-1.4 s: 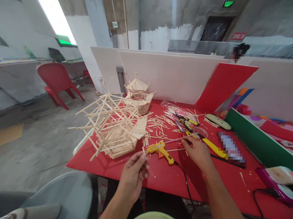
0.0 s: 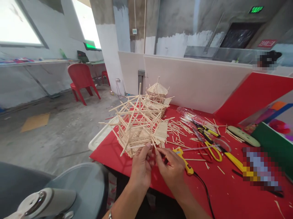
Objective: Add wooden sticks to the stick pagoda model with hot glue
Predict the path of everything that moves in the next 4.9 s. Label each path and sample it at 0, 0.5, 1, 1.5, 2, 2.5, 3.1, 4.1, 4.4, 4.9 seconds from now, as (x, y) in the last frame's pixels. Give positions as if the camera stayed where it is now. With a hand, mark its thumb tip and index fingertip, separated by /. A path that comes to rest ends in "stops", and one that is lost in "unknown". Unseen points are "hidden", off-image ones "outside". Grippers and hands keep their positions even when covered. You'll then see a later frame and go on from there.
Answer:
yellow hot glue gun: (181, 156) (181, 156) (181, 156) (181, 156) (181, 156) (177, 155) (185, 151) (163, 132) (162, 132) (161, 132)
left hand: (151, 144)/(151, 146) (153, 141)/(151, 141) stops
right hand: (158, 153)/(156, 150) (159, 149)/(157, 148) (159, 151)/(157, 149) (161, 151)/(158, 150) (172, 151)/(168, 146) (183, 162)/(182, 159) (188, 161)/(186, 157) (174, 138)/(177, 129) (173, 138)/(175, 128) (173, 137)/(175, 128)

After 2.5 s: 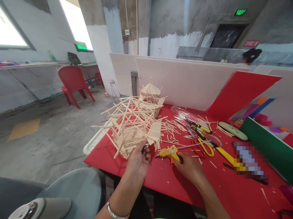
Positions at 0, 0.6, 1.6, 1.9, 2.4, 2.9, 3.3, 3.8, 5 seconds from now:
yellow hot glue gun: (171, 153) (179, 150) (155, 132) (154, 132) (153, 132) (158, 136) (156, 134) (158, 138) (168, 141)
right hand: (178, 160)/(177, 157) (182, 159)/(180, 155) (166, 137)/(168, 128) (165, 137)/(166, 128) (165, 137)/(166, 128) (170, 140)/(171, 130) (168, 138)/(169, 129) (171, 142)/(173, 133) (178, 147)/(181, 136)

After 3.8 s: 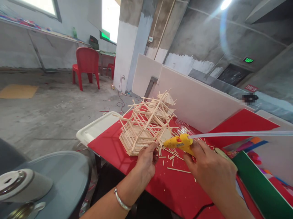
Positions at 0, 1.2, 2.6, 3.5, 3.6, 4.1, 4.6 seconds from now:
yellow hot glue gun: (181, 142) (189, 148) (211, 160) (193, 161) (193, 162) (200, 162) (200, 160)
short wooden stick: hidden hidden hidden hidden hidden (179, 167) (158, 155)
left hand: (158, 142)/(154, 144) (157, 143)/(155, 143) (167, 162)/(163, 163) (167, 157)/(171, 160) (168, 156)/(173, 160) (180, 165)/(178, 167) (164, 161)/(157, 160)
right hand: (189, 149)/(192, 142) (195, 155)/(199, 146) (201, 166)/(209, 169) (190, 166)/(193, 165) (191, 166)/(193, 165) (197, 168)/(198, 168) (195, 167)/(197, 166)

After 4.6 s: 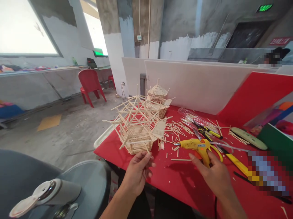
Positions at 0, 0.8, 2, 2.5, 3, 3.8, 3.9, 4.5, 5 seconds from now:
yellow hot glue gun: (198, 147) (190, 146) (180, 131) (176, 130) (176, 130) (177, 131) (179, 132) (197, 142) (208, 148)
short wooden stick: (147, 150) (148, 140) (148, 142) (149, 140) (150, 139) (150, 140) (150, 141) (147, 142) (172, 153)
left hand: (152, 154)/(149, 155) (150, 143)/(149, 145) (150, 145)/(145, 144) (150, 143)/(148, 142) (149, 141)/(148, 139) (149, 139)/(147, 140) (149, 139)/(147, 139) (149, 143)/(146, 142) (169, 155)/(171, 157)
right hand: (192, 155)/(198, 154) (182, 156)/(192, 158) (172, 143)/(185, 146) (172, 139)/(182, 137) (172, 139)/(181, 136) (174, 141)/(183, 138) (175, 141)/(184, 138) (191, 151)/(202, 149) (202, 155)/(213, 154)

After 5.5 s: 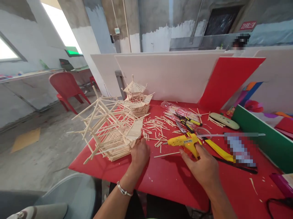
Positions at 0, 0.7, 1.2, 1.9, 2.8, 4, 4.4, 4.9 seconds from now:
yellow hot glue gun: (186, 142) (183, 141) (175, 141) (159, 139) stops
short wooden stick: hidden hidden (134, 162) (121, 146) stops
left hand: (145, 145)/(145, 144) (145, 147)/(147, 147) (136, 165)/(136, 167) (122, 148)/(124, 152) (124, 145)/(125, 150) (124, 149)/(124, 150) (123, 148)/(123, 148) (121, 146)/(123, 146)
right hand: (182, 149)/(190, 145) (180, 151)/(189, 145) (174, 150)/(185, 148) (161, 149)/(174, 147) (161, 150)/(174, 149) (161, 151)/(174, 146) stops

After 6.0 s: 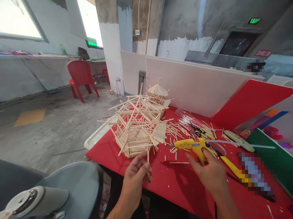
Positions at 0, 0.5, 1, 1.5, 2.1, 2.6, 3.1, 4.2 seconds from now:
yellow hot glue gun: (193, 145) (190, 150) (193, 153) stops
short wooden stick: (148, 157) (159, 166) (158, 157) (161, 158) (164, 130) (163, 130) (165, 135) (164, 133)
left hand: (151, 161)/(148, 153) (163, 171)/(160, 164) (163, 160)/(159, 163) (164, 164)/(161, 165) (167, 166)/(165, 166) stops
right hand: (187, 154)/(195, 152) (186, 155)/(193, 155) (183, 158)/(181, 153) (163, 161)/(160, 160) (168, 135)/(161, 132) (166, 134)/(162, 129) (169, 137)/(166, 133) (170, 134)/(166, 134)

